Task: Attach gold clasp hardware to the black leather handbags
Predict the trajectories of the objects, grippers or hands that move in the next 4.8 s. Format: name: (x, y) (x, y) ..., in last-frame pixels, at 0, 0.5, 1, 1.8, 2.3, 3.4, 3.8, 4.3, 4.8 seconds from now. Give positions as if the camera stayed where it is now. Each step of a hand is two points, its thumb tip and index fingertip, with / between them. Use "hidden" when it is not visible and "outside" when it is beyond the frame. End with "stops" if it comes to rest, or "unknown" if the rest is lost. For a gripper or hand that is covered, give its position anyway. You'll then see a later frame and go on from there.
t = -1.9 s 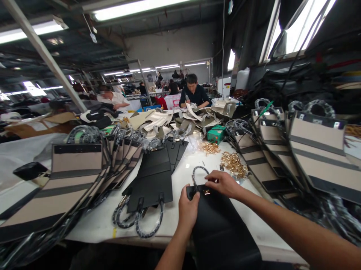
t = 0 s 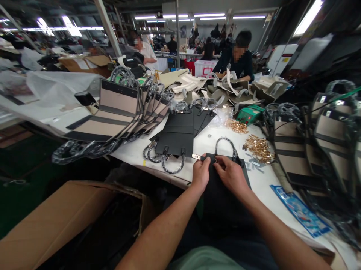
left hand: (209, 157)/(210, 154) (207, 157)/(209, 154) (207, 156)/(209, 154) (207, 157)/(209, 154) (208, 157)/(210, 154) (208, 158)/(211, 154) (210, 159)/(211, 155) (212, 162)/(211, 165) (210, 160)/(213, 157)

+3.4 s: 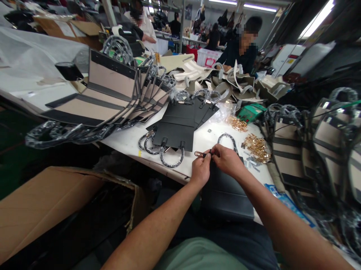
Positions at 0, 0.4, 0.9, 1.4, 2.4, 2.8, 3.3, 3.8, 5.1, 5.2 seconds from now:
small gold clasp fitting: (212, 155) (213, 156) (214, 160) (213, 158) (218, 161) (219, 161) (217, 161) hidden (217, 161) (218, 161)
left hand: (210, 154)/(212, 150) (211, 155)/(212, 150) (212, 158)/(212, 161) (211, 156)/(213, 152) (215, 156)/(215, 155) stops
right hand: (215, 156)/(213, 154) (216, 158)/(213, 153) (215, 160)/(215, 159) (215, 157)/(213, 158) (220, 163)/(216, 162) (221, 162)/(216, 161) (220, 163)/(216, 165) stops

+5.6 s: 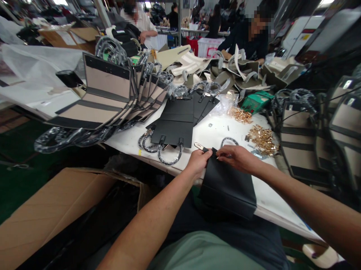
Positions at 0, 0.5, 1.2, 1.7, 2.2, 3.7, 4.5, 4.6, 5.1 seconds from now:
black leather handbag panel: (228, 185) (229, 183) (233, 185) (233, 188) (231, 189) (230, 183) (223, 161) (224, 161) (219, 149)
left hand: (215, 151)/(215, 152) (217, 150)/(216, 152) (222, 167)/(219, 163) (218, 169)/(216, 163) (217, 169)/(215, 163) (220, 152)/(213, 138) (216, 133)/(216, 134) (215, 135)/(214, 136) (211, 140)/(211, 143)
right hand: (220, 159)/(217, 159) (222, 159)/(219, 159) (221, 161)/(217, 161) (219, 162)/(216, 165) (216, 164)/(212, 166) (243, 161)/(238, 161) (244, 120)/(243, 124) (243, 121)/(244, 121) unknown

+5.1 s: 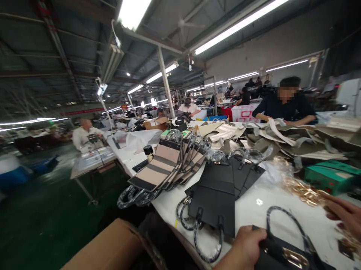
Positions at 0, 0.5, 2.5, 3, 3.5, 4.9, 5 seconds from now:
black leather handbag panel: (285, 256) outside outside outside outside outside outside
left hand: (266, 232)/(269, 238) outside/(240, 267) outside outside outside outside outside

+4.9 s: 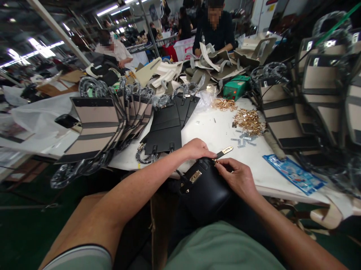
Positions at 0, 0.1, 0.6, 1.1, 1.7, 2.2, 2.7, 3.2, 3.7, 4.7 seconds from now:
black leather handbag panel: (206, 189) (207, 189) (208, 191) (209, 194) (207, 195) (208, 199) (210, 199) (212, 200) (212, 201) (212, 206)
small gold clasp fitting: (187, 191) (188, 191) (190, 193) (191, 199) hidden hidden hidden hidden hidden hidden
small gold clasp fitting: (215, 162) (216, 162) (213, 162) (214, 165) (213, 164) (212, 169) (213, 170) (215, 170) (213, 169) (214, 177)
left hand: (219, 157)/(207, 158) (219, 157)/(207, 158) (217, 160)/(211, 159) (210, 164)/(212, 161) (208, 164)/(213, 161) (207, 166)/(204, 168) (212, 170)/(202, 168) (213, 170)/(207, 168) (208, 169)/(203, 170) (213, 175)/(203, 176)
right hand: (218, 165)/(217, 165) (217, 164)/(215, 165) (216, 166)/(212, 166) (218, 168)/(214, 168) (216, 168)/(212, 171) (217, 174)/(212, 172) (218, 174)/(214, 174) (220, 174)/(214, 173) (217, 173)/(214, 176) (220, 181)/(216, 181)

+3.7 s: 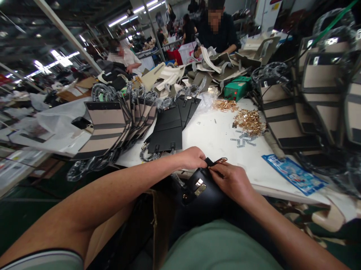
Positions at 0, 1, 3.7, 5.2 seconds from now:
black leather handbag panel: (206, 197) (206, 201) (162, 188) (95, 132)
small gold clasp fitting: (209, 167) (210, 175) hidden hidden
left hand: (204, 167)/(199, 167) (207, 172)/(198, 173) (110, 223)/(87, 172) (112, 113)/(96, 109)
right hand: (213, 171)/(210, 174) (215, 179)/(212, 179) (194, 155)/(197, 148) unknown

